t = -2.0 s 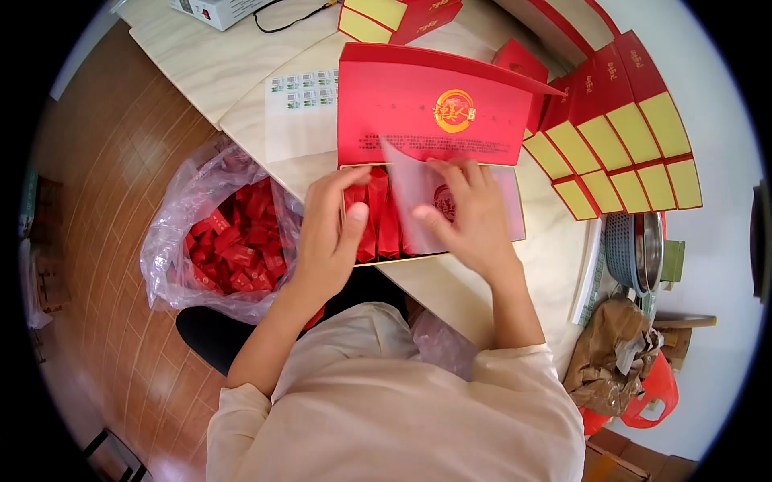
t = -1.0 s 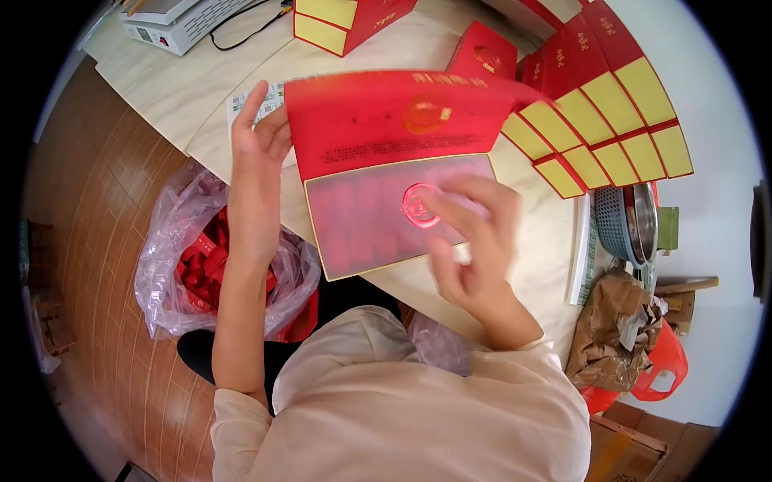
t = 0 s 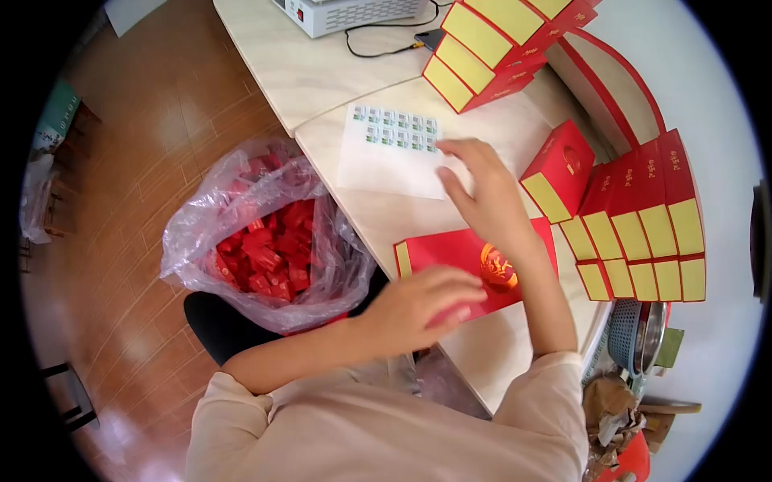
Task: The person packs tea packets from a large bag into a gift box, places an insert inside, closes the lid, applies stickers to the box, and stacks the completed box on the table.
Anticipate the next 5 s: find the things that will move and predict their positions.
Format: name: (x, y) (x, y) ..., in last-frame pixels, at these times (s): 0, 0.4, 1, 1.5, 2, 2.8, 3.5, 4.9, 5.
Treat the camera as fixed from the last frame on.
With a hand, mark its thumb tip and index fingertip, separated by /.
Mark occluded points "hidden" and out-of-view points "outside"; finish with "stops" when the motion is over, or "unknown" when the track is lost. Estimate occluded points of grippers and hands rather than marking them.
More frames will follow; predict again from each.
white QR code sticker: (373, 134) (373, 134) (382, 129) (423, 103) (328, 175) (434, 250) (426, 248) stops
left hand: (461, 310)/(477, 284) (357, 183)/(361, 153) (370, 178)/(372, 149) (368, 183)/(366, 155) (311, 180)/(330, 175) (393, 247)/(400, 231) (401, 246)/(406, 236) (416, 249)/(410, 234) (420, 259)/(415, 235)
right hand: (446, 174)/(447, 151) (370, 153)/(378, 119) (374, 135)/(382, 128) (408, 107)/(413, 109) (339, 176)/(349, 164) (448, 242)/(443, 233) (441, 240)/(440, 231) (442, 243)/(447, 221) (460, 229)/(466, 212)

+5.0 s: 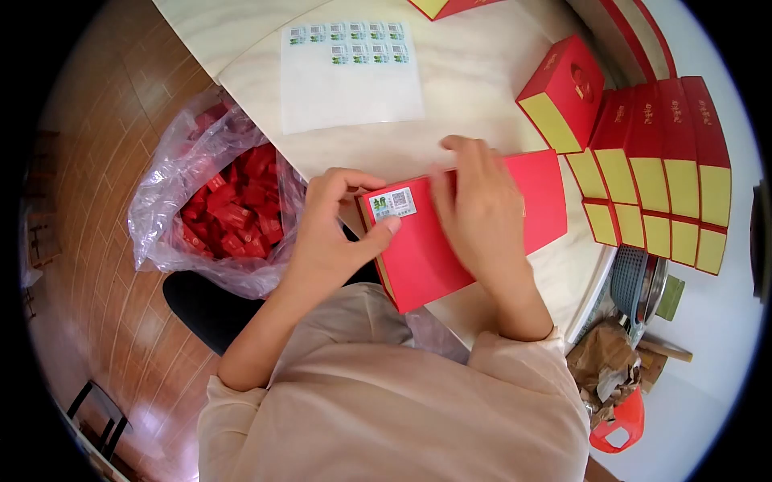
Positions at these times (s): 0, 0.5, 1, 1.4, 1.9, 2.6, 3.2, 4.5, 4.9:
red and gold gift box: (462, 229) (467, 227) (471, 220) (468, 220) (470, 221) (486, 198) (482, 198) stops
white QR code sticker: (392, 205) (392, 205) (392, 205) (392, 205) (488, 205) hidden hidden hidden hidden
left hand: (388, 220)/(378, 187) (418, 218)/(414, 189) (409, 211)/(414, 183) (351, 184)/(379, 184) (305, 220)/(353, 189) (415, 257)/(431, 211) (412, 255)/(428, 209) (412, 260)/(426, 210) (411, 256)/(420, 212)
right hand: (441, 175)/(447, 152) (469, 154)/(464, 152) (472, 158)/(468, 153) (407, 294)/(426, 265) (433, 318)/(520, 330) (597, 312)/(606, 314) (580, 324)/(580, 328) (594, 339)/(593, 343) (604, 306)/(608, 306)

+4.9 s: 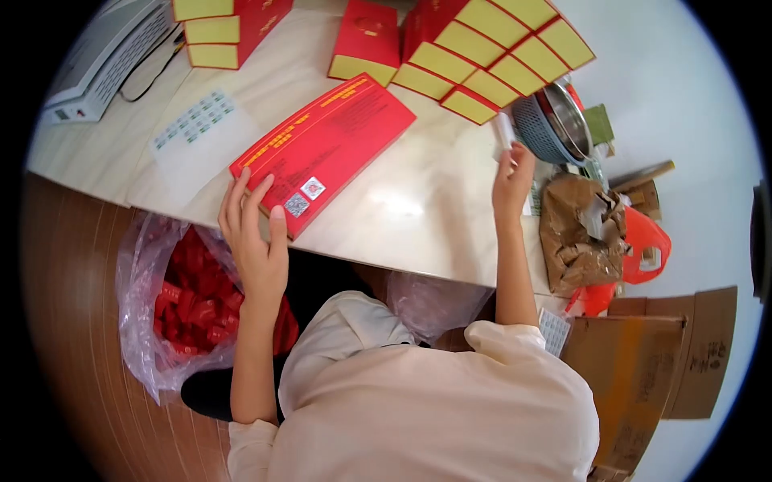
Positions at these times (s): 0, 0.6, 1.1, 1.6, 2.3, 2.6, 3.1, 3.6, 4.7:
red and gold gift box: (323, 153) (300, 148) (319, 140) (317, 141) (317, 141) (316, 141) (314, 139) (326, 138) (323, 136)
green and white label sticker: hidden (299, 198) (341, 163) (335, 168) (336, 170) (335, 170) (332, 168) hidden hidden
left hand: (276, 208)/(268, 181) (272, 213)/(280, 204) (307, 202)/(305, 188) (308, 204)/(305, 192) (310, 206)/(308, 190) (312, 208)/(314, 185) (332, 221)/(322, 180) (366, 209)/(356, 150) (361, 219)/(363, 171)
right hand: (507, 155)/(512, 154) (295, 216)/(295, 189) (328, 163)/(334, 157) (323, 168)/(329, 160) (326, 169)/(331, 161) (325, 169)/(330, 160) (386, 86)/(384, 103) (429, 69)/(436, 93) (434, 71)/(434, 82)

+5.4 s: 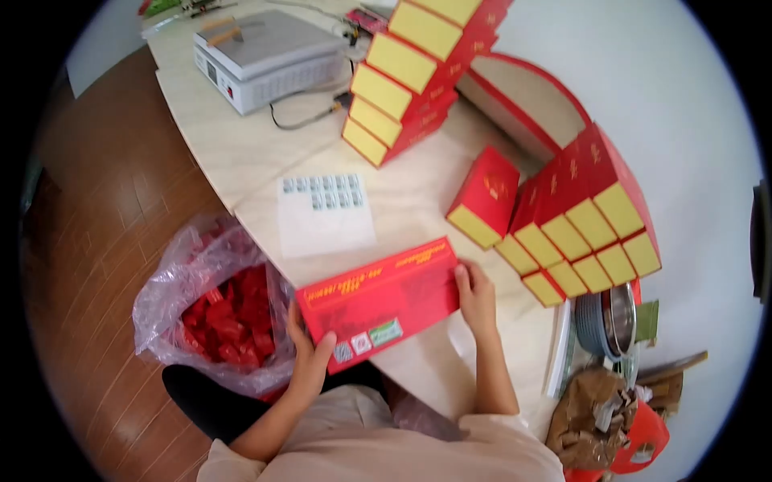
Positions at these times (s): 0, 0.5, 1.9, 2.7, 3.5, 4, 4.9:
red and gold gift box: (381, 301) (328, 230) outside stops
green and white label sticker: (385, 333) (349, 275) hidden hidden hidden hidden hidden
red and gold gift box: (484, 196) (484, 196) (484, 196) (478, 192) (419, 297) (430, 320) (422, 320)
left hand: (330, 333)/(293, 298) (291, 331)/(252, 284) (235, 355)/(240, 345) (251, 347)/(253, 338) (336, 348)/(319, 304) (377, 385)/(387, 372) (350, 313)/(338, 297)
right hand: (461, 266)/(459, 260) (367, 327)/(376, 273) outside (493, 154)/(503, 158) (495, 281)/(497, 269) (510, 268)/(522, 247) (525, 273)/(510, 271)

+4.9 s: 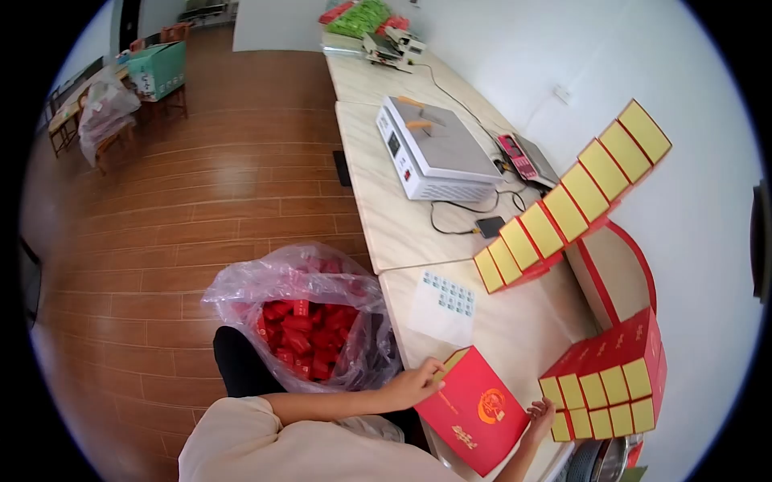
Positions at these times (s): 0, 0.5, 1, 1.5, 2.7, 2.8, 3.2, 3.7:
red and gold gift box: (473, 410) (499, 385) (492, 365) (496, 367) hidden hidden (505, 360) (505, 360)
left hand: (444, 382)/(438, 369) (510, 395)/(536, 353) (486, 358)/(499, 334) (352, 368)/(359, 357) (236, 445)/(212, 438) (236, 444)/(212, 436) (233, 430)/(223, 418) (195, 430)/(190, 417)
right hand: (554, 405)/(545, 401) (516, 422)/(517, 416) (519, 419)/(521, 408) (504, 401)/(512, 391) (317, 373)/(316, 370) (314, 370)/(313, 368) (321, 376)/(319, 371) (359, 381)/(357, 376)

